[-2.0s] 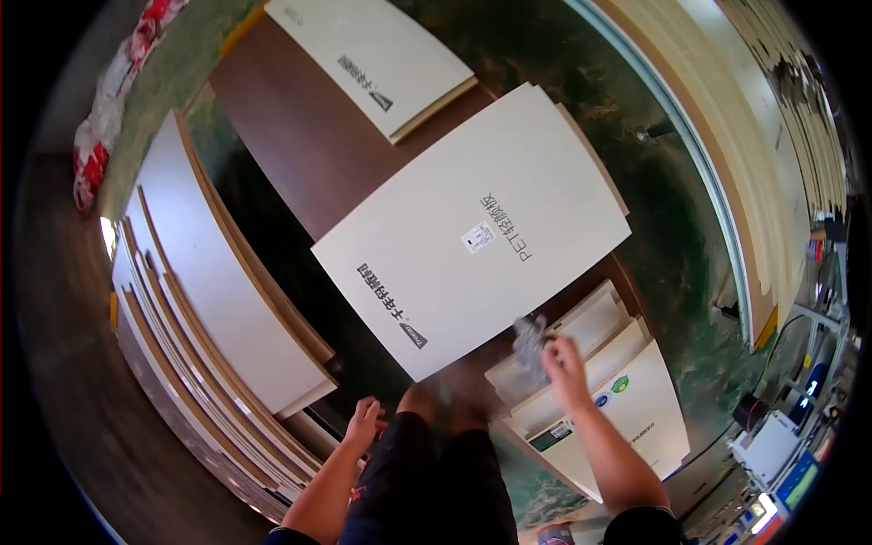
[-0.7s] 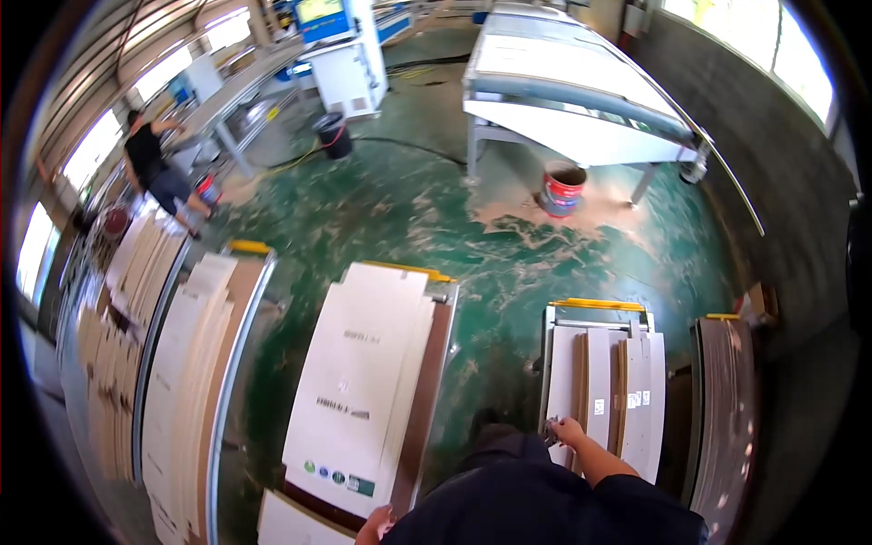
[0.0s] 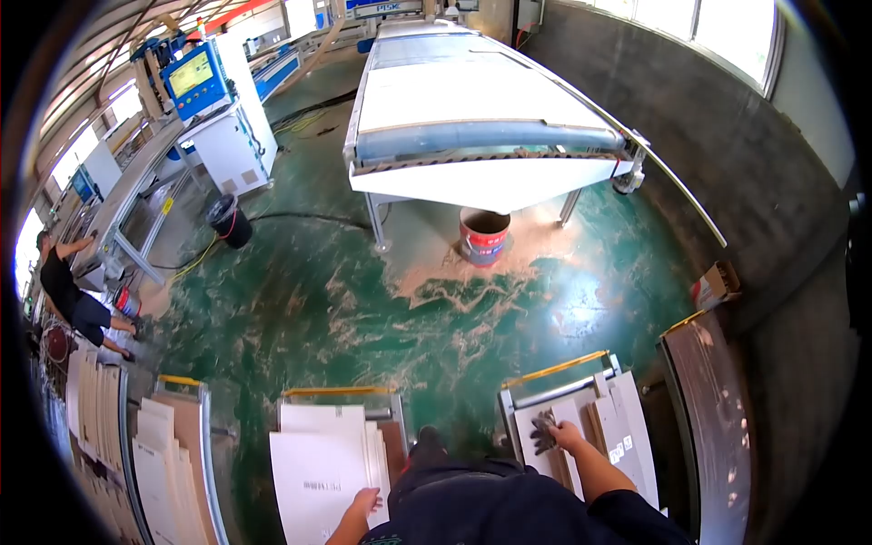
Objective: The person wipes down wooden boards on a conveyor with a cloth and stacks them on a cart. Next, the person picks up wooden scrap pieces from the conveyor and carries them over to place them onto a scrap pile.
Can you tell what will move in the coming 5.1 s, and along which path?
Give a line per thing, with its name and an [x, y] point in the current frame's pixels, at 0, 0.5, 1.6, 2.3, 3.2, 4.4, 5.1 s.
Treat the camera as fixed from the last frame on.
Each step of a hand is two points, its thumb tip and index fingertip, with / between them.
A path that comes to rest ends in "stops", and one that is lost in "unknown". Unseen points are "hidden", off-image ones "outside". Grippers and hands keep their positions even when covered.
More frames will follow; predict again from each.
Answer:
grey glove used as a wiping cloth: [544, 431] [532, 376] [562, 127] [557, 127] [593, 128] [585, 114] [478, 219]
small white wood scrap: hidden [553, 116] [548, 107] [551, 126] [562, 138] hidden hidden
left hand: [380, 489]/[380, 493] [385, 348]/[384, 354] [462, 216]/[460, 224] [487, 195]/[486, 204] [550, 139]/[549, 151] [558, 177]/[551, 184] [523, 290]/[521, 298]
right hand: [548, 429]/[553, 433] [539, 369]/[542, 376] [558, 117]/[559, 112] [562, 126]/[561, 125] [591, 121]/[594, 121] [574, 107]/[568, 105] [497, 202]/[493, 201]

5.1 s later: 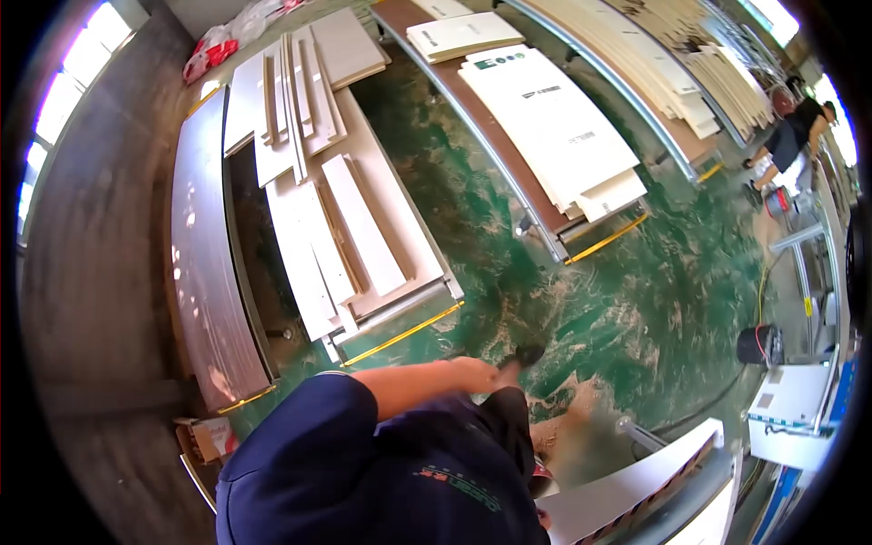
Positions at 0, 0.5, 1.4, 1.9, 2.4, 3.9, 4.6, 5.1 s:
grey glove used as a wiping cloth: [592, 442] [644, 241] [524, 111] [501, 59] hidden [399, 199] outside outside
left hand: [493, 386]/[489, 380] [442, 283]/[443, 292] [388, 66]/[387, 71] [409, 42]/[406, 46] [436, 34]/[437, 36] [584, 245]/[584, 245] [553, 514]/[548, 509] outside
right hand: [534, 508]/[539, 508] [646, 228]/[648, 223] [531, 105]/[533, 108] [512, 55]/[515, 58] [417, 50]/[421, 55] [403, 204]/[394, 209] outside outside

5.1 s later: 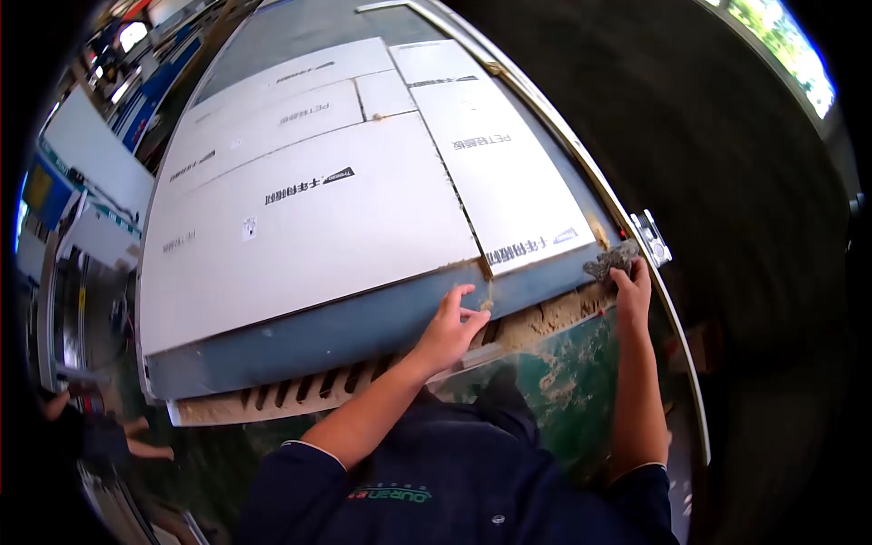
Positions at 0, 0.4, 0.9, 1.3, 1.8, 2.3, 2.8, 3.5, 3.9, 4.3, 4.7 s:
grey glove used as a wiping cloth: [612, 263] [579, 198] [599, 235] [634, 306] [633, 321] [616, 314] [592, 235] [546, 285] [493, 202] [495, 197] [501, 413]
long narrow white board: [480, 139] [484, 130] [506, 158] [541, 221] [550, 233] [544, 284] [538, 291] [552, 370] [540, 374] [541, 377] [544, 394]
left hand: [485, 314]/[473, 294] [511, 268]/[487, 258] [534, 305]/[526, 302] [544, 399]/[532, 391] [586, 371]/[584, 365] [566, 442]/[558, 428] [559, 455]/[545, 443] outside outside outside outside/[507, 543]
right hand: [615, 269]/[619, 263] [584, 202]/[584, 199] [608, 242]/[607, 237] [645, 310]/[644, 304] [652, 333]/[647, 328] [635, 332]/[630, 326] [601, 248]/[600, 245] [565, 301]/[555, 303] [506, 220]/[489, 220] [507, 216]/[494, 214] [519, 436]/[501, 443]

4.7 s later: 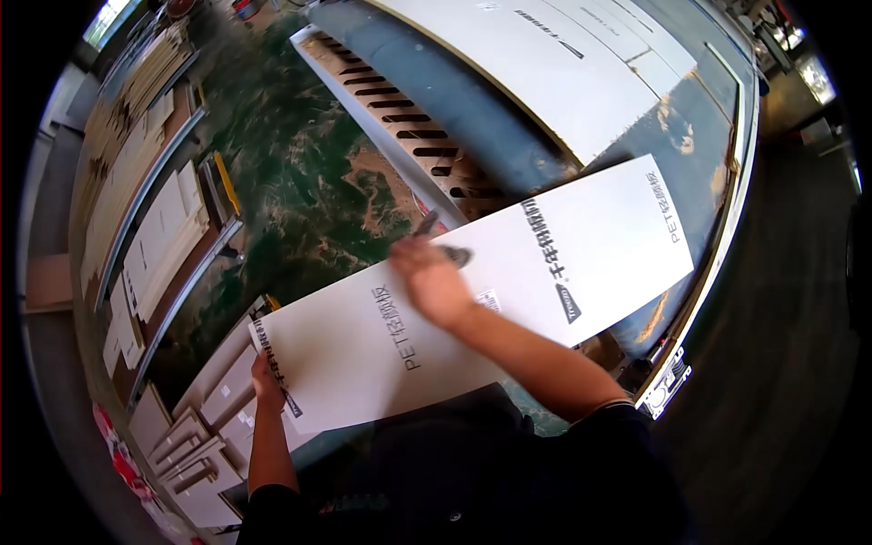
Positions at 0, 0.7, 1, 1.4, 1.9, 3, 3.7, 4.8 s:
grey glove used as a wiping cloth: [439, 241] [315, 372] [666, 282] [587, 323] [687, 227] [319, 205] [172, 202] [209, 107]
long narrow white board: [470, 307] [472, 319] [476, 322] [501, 308] [483, 310] [236, 399] [175, 335] [152, 230]
left hand: [263, 352]/[278, 346] [275, 357]/[286, 354] [277, 358]/[289, 350] [280, 355]/[294, 349] [284, 361]/[292, 354] [214, 508]/[220, 505] [227, 512]/[232, 508] [128, 317]/[133, 321]
right hand: [416, 275]/[403, 257] [336, 401]/[325, 395] [671, 279]/[666, 264] [614, 316]/[610, 296] [698, 224]/[696, 226] [312, 194]/[313, 196] [168, 199]/[171, 203] [202, 102]/[211, 105]

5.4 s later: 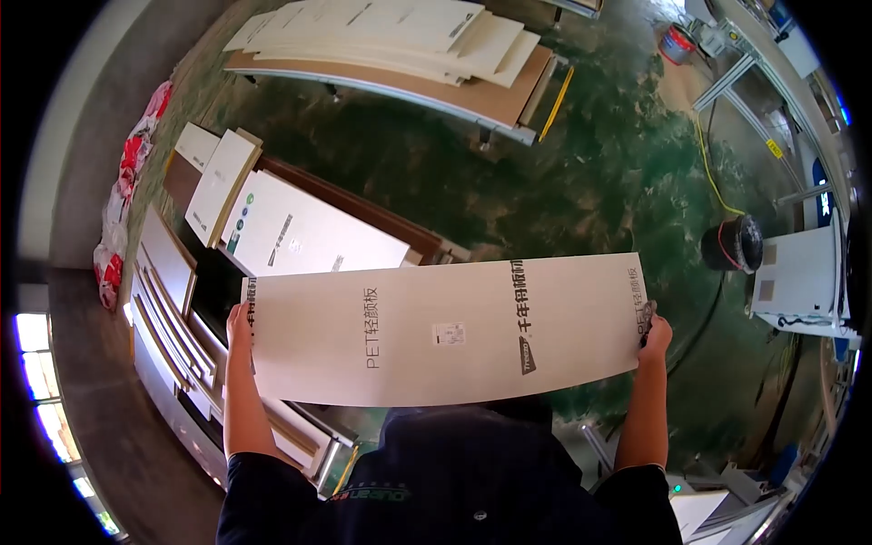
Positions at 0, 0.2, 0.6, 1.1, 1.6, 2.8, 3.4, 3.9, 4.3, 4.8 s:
grey glove used as a wiping cloth: [646, 322] [673, 291] [680, 186] [563, 32] outside [198, 39] [166, 98] [180, 126] stops
long narrow white board: [447, 331] [475, 301] [497, 204] [419, 94] [320, 68] [195, 87] [178, 120] [194, 141] [197, 145] [201, 146]
left hand: [245, 302]/[254, 310] [260, 279]/[269, 286] [291, 208]/[298, 215] [247, 172]/[253, 180] [222, 190]/[231, 192] [179, 155]/[185, 154] [188, 153]/[196, 150] [203, 160]/[210, 158] [209, 153]/[215, 156] [201, 112]/[205, 115]
right hand: [655, 310]/[648, 313] [680, 282]/[673, 283] [685, 177]/[680, 178] [564, 22]/[561, 25] outside [196, 38]/[196, 40] [164, 99]/[164, 100] [176, 128]/[178, 128] [179, 119]/[181, 119] [198, 83]/[200, 81]

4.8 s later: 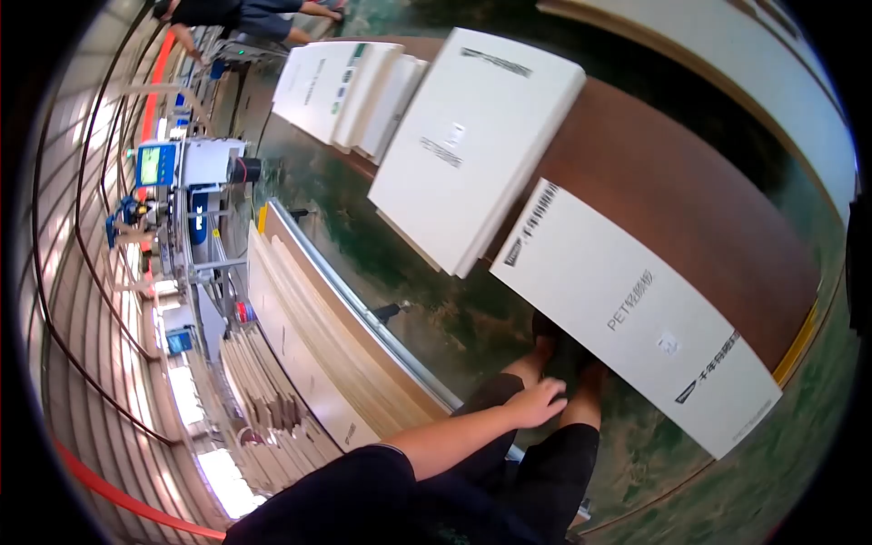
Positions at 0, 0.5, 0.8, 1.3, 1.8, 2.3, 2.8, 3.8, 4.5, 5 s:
grey glove used as a wiping cloth: [719, 439] [693, 396] [662, 351] [356, 263] [320, 213] [236, 150] [235, 138] [234, 116] hidden hidden

